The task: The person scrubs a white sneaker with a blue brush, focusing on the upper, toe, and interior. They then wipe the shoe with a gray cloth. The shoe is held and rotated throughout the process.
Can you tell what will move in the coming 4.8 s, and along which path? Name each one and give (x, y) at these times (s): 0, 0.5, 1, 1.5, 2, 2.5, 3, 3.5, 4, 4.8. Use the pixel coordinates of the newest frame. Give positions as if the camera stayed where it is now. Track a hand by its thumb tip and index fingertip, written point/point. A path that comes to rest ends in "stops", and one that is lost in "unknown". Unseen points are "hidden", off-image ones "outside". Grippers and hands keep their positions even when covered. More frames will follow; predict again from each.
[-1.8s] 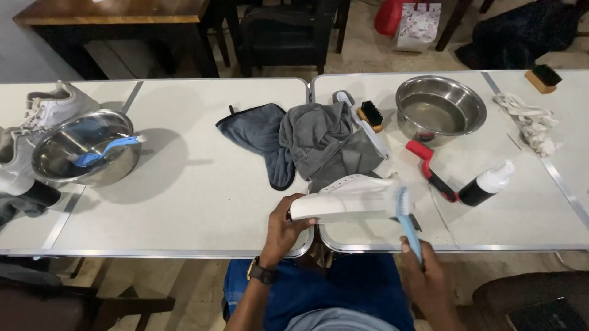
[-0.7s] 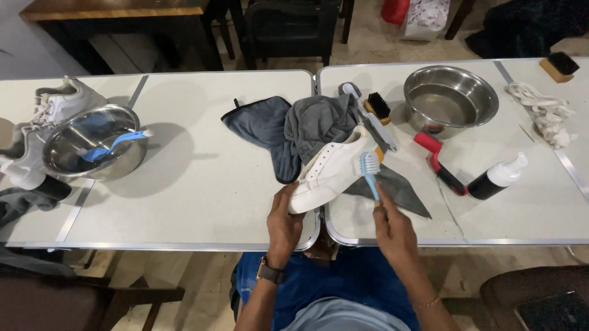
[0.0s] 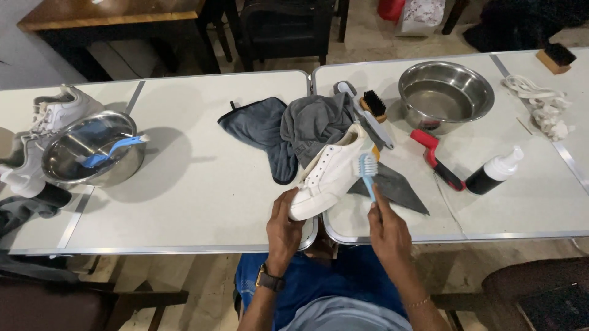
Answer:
light blue scrub brush: (369, 182) (365, 185) (360, 188) (357, 196) (356, 201) (337, 209) (350, 194) (367, 175) (355, 169) (315, 216)
right hand: (373, 211)/(375, 186) (370, 215)/(371, 189) (366, 220)/(366, 194) (366, 224)/(362, 199) (362, 229)/(360, 203) (346, 238)/(346, 211) (356, 225)/(354, 199) (374, 201)/(371, 178) (364, 194)/(356, 174) (332, 237)/(319, 212)

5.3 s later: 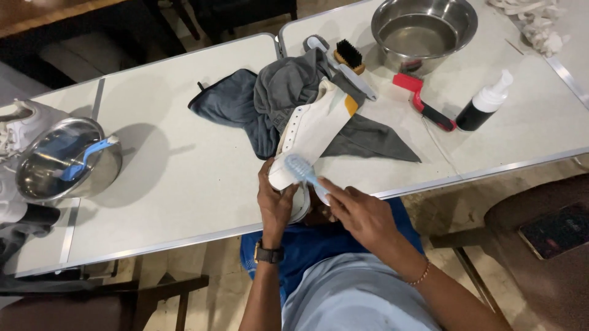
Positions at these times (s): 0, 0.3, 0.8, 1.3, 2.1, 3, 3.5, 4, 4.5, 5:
white sneaker with yellow heel patch: (313, 130) (312, 129) (307, 130) (308, 134) (306, 136) (297, 118) (294, 86) stops
light blue scrub brush: (315, 181) (323, 176) (345, 169) (327, 169) (336, 160) (351, 105) (355, 110) (354, 106) (348, 94) (351, 96)
left hand: (298, 182)/(272, 160) (298, 179)/(271, 158) (295, 179)/(270, 158) (296, 183)/(270, 158) (298, 181)/(271, 159) (281, 153)/(260, 135) (252, 95)/(241, 85) (249, 96)/(245, 93) stops
right hand: (330, 202)/(321, 179) (339, 198)/(331, 179) (357, 185)/(352, 171) (341, 191)/(335, 168) (353, 180)/(345, 159) (366, 124)/(359, 106) (371, 125)/(362, 107) (374, 116)/(361, 102) (364, 101)/(355, 89) (367, 103)/(357, 93)

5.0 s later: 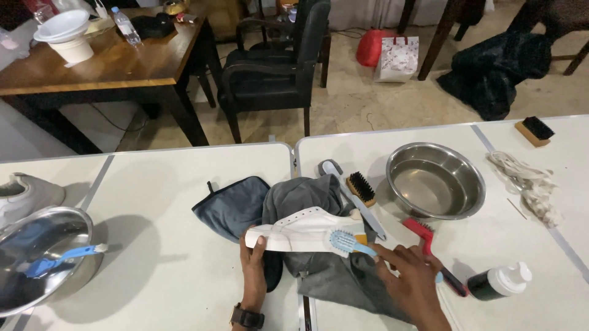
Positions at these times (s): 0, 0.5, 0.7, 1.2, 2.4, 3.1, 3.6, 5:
light blue scrub brush: (364, 249) (361, 246) (343, 247) (340, 249) (338, 245) (356, 244) (341, 244) (355, 240)
right hand: (381, 263)/(372, 248) (378, 259)/(370, 246) (356, 258)/(349, 247) (347, 251)/(351, 256) (345, 248)/(347, 249) (364, 245)/(367, 247) (348, 243)/(352, 243) (357, 239)/(370, 241)

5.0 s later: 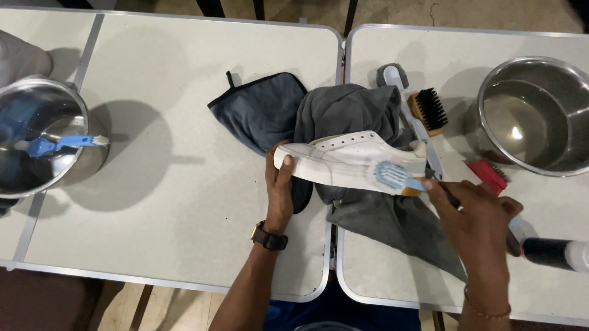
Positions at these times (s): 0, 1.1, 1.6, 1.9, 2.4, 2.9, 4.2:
white sneaker with yellow heel patch: (352, 163) (352, 165) (348, 168) (351, 169) (350, 170) (350, 174) (348, 214)
light blue scrub brush: (417, 185) (413, 174) (364, 166) (413, 180) (407, 176) (410, 188) (396, 213)
left hand: (285, 155)/(283, 139) (287, 157)/(284, 142) (285, 159)/(284, 142) (288, 161)/(289, 147) (288, 164)/(290, 146) (294, 178)/(288, 157) (304, 257)/(291, 225)
right hand: (424, 186)/(435, 188) (423, 177)/(431, 185) (371, 169)/(382, 178) (423, 180)/(437, 210) (418, 175)/(429, 197) (424, 193)/(428, 206) (406, 211)/(425, 224)

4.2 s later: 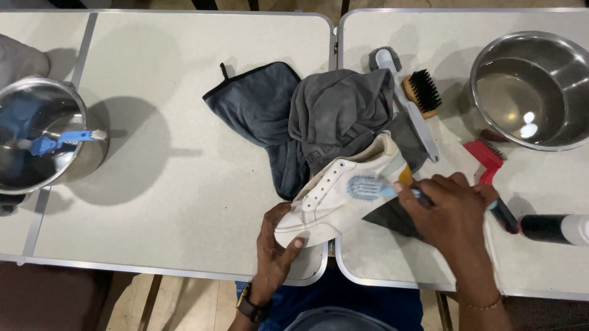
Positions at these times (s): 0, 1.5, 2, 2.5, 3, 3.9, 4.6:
light blue scrub brush: (391, 192) (414, 187) (404, 198) (392, 200) (386, 204) (406, 192) (409, 186)
left hand: (301, 237)/(288, 208) (300, 231)/(294, 200) (312, 245)/(290, 200) (311, 241)/(289, 200) (311, 243)/(289, 202) (312, 242)/(289, 201) (313, 241)/(285, 195)
right hand: (401, 190)/(419, 202) (422, 184)/(437, 205) (414, 195)/(424, 206) (396, 198)/(409, 203) (392, 204)/(407, 213) (412, 193)/(427, 210) (414, 183)/(431, 206)

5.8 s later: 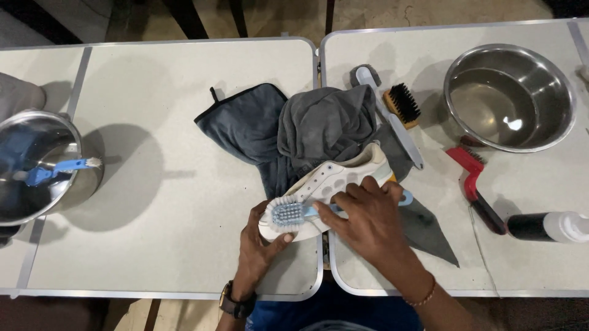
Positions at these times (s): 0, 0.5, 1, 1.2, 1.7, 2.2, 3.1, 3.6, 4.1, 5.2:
white sneaker with yellow heel patch: (327, 195) (324, 196) (326, 195) (323, 194) (323, 203) (323, 221) (332, 220) stops
light blue scrub brush: (316, 210) (317, 201) (335, 198) (343, 198) (354, 218) (362, 257) (359, 264) (357, 267) (372, 254) (388, 242)
left hand: (292, 234)/(272, 202) (292, 234)/(270, 202) (290, 234)/(274, 203) (287, 227)/(268, 199) (283, 235)/(263, 205) (285, 250)/(265, 222) (290, 248)/(270, 219) stops
right hand: (318, 207)/(342, 213) (316, 200)/(345, 208) (340, 197)/(367, 215) (344, 205)/(365, 205) (364, 233)/(369, 238) (375, 276)/(370, 243) (364, 293)/(366, 257) (361, 294)/(362, 259) (376, 286)/(381, 251) (391, 263)/(398, 241)

